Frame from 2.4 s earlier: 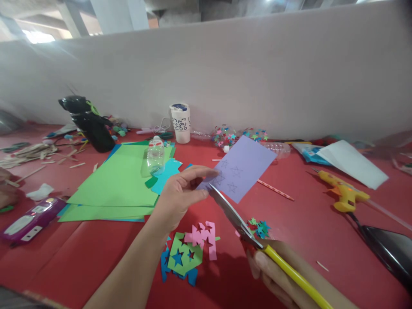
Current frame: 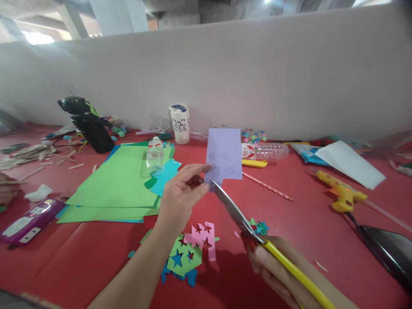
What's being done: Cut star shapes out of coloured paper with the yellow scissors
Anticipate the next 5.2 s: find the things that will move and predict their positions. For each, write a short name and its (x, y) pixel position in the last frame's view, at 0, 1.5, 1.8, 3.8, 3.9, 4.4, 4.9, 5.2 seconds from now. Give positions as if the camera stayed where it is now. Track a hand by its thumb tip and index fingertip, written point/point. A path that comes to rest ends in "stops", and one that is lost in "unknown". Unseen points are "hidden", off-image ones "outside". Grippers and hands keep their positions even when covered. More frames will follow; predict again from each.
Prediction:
purple paper sheet with drawn stars: (224, 155) (226, 160) (235, 178) (232, 167) (232, 167) (241, 184) (235, 182) (235, 174)
left hand: (210, 184)/(212, 167) (210, 187)/(215, 170) (199, 196)/(216, 181) (212, 192)/(210, 195) (213, 189)/(210, 193) (211, 184)/(207, 189) (210, 186)/(206, 190) (206, 182)/(201, 186)
right hand: (244, 241)/(252, 266) (239, 242)/(250, 266) (242, 246)/(253, 269) (239, 238)/(248, 267) (239, 236)/(251, 268) (237, 238)/(242, 266) unknown

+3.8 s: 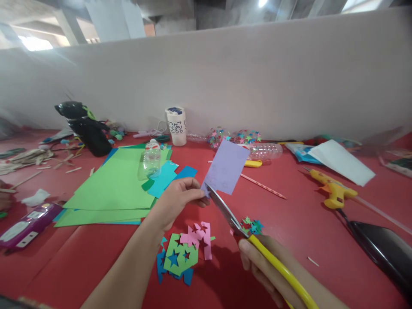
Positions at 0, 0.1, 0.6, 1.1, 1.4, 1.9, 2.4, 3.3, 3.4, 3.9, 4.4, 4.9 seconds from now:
yellow-handled scissors: (247, 236) (247, 235) (245, 236) (247, 236) (247, 236) (250, 232) (262, 225) (241, 175) (242, 166) (273, 152) (270, 158) (250, 174)
purple paper sheet with drawn stars: (227, 167) (227, 167) (235, 184) (230, 182) (229, 174) (241, 188) (230, 234) stops
small purple paper star cutout: hidden hidden hidden hidden hidden hidden (227, 212) (222, 192) (223, 182) (243, 161) (229, 139) (203, 118)
left hand: (207, 192)/(204, 195) (207, 189)/(204, 193) (205, 184)/(201, 189) (204, 186)/(200, 190) (201, 183)/(196, 187) (205, 189)/(201, 192) (227, 211)/(220, 211) (223, 197)/(220, 200) (224, 186)/(222, 188) (243, 166)/(242, 174) (230, 141)/(226, 146) (204, 123)/(205, 130)

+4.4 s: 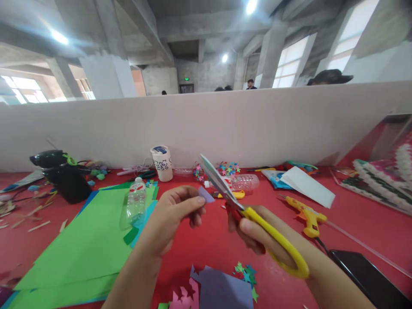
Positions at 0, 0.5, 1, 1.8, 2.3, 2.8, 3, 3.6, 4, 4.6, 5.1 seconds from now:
yellow-handled scissors: (243, 210) (229, 229) (231, 230) (230, 234) (230, 233) (232, 236) (231, 236) (233, 234) (234, 233) stops
small purple paper star cutout: (206, 195) (182, 180) (187, 181) (185, 184) stops
left hand: (207, 198)/(205, 202) (183, 185)/(184, 192) (190, 188)/(191, 198) (185, 190)/(187, 195) (186, 190)/(188, 194) (185, 192)/(185, 199) (185, 193)/(185, 199) (185, 193)/(186, 199) (186, 192)/(185, 200) (183, 191)/(185, 194) (187, 192)/(187, 197)
right hand: (229, 221)/(235, 234) (220, 246)/(227, 252) (220, 242)/(232, 253) (220, 247)/(232, 262) (218, 242)/(234, 259) (219, 249)/(240, 256) (219, 246)/(241, 253) (221, 246)/(242, 252) (221, 249)/(242, 253) (228, 250)/(244, 255) (227, 250)/(241, 255)

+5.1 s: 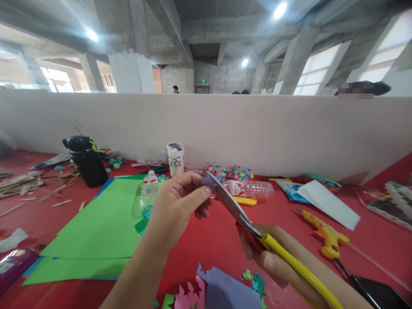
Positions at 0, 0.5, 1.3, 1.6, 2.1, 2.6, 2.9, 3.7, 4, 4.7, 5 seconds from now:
yellow-handled scissors: (259, 236) (255, 236) (251, 237) (251, 238) (266, 217) (281, 209) (289, 209) (252, 236) (252, 236) (255, 238) (255, 238)
small purple paper star cutout: (208, 181) (206, 180) (205, 179) (204, 180) (243, 238) (249, 219) (253, 215) (207, 179) stops
left hand: (212, 188)/(211, 193) (210, 186)/(210, 191) (211, 185)/(210, 190) (208, 185)/(205, 191) (240, 243)/(241, 250) (245, 224)/(244, 225) (251, 216)/(247, 221) (208, 182)/(207, 186) stops
right hand: (252, 250)/(260, 260) (249, 241)/(254, 265) (234, 239)/(253, 260) (229, 241)/(258, 260) (244, 230)/(248, 238) (251, 215)/(263, 239) (258, 213)/(268, 243) (243, 247)/(256, 259) (242, 246)/(254, 259) (244, 242)/(264, 256) (247, 244)/(266, 257)

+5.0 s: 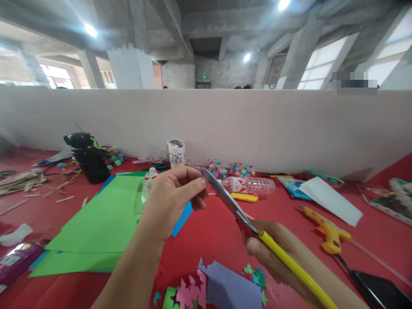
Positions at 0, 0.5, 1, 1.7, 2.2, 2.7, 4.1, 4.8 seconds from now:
yellow-handled scissors: (256, 233) (256, 232) (256, 232) (260, 232) (258, 231) (252, 232) (248, 214) (273, 201)
small purple paper star cutout: (207, 175) (206, 175) (206, 176) (208, 176) (208, 175) (210, 173) (213, 182) hidden
right hand: (249, 238)/(267, 251) (245, 235)/(265, 251) (236, 237)/(264, 249) (246, 242)/(265, 254) (252, 240)/(261, 253) (244, 238)/(250, 261) (233, 213)/(238, 236) (254, 201)/(262, 224)

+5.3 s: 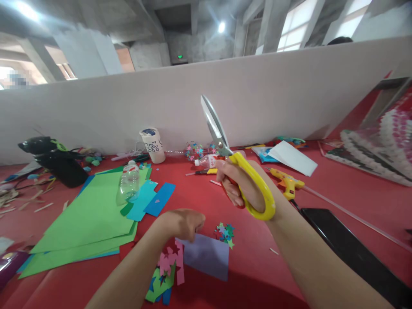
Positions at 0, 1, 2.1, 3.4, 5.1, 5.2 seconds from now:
yellow-handled scissors: (232, 156) (229, 158) (200, 189) (201, 192) (212, 189) (212, 189)
purple paper sheet with drawn stars: (206, 256) (197, 167) (151, 132) (148, 128) (136, 131) (134, 131)
left hand: (192, 241)/(200, 235) (189, 177)/(189, 178) (162, 156)/(161, 157) (161, 155)/(160, 159) (155, 152)/(155, 148) (156, 153)/(154, 149)
right hand: (213, 161)/(221, 180) (209, 171)/(225, 192) (185, 195)/(202, 207) (185, 194)/(206, 211) (198, 195)/(222, 204) (199, 195)/(222, 205)

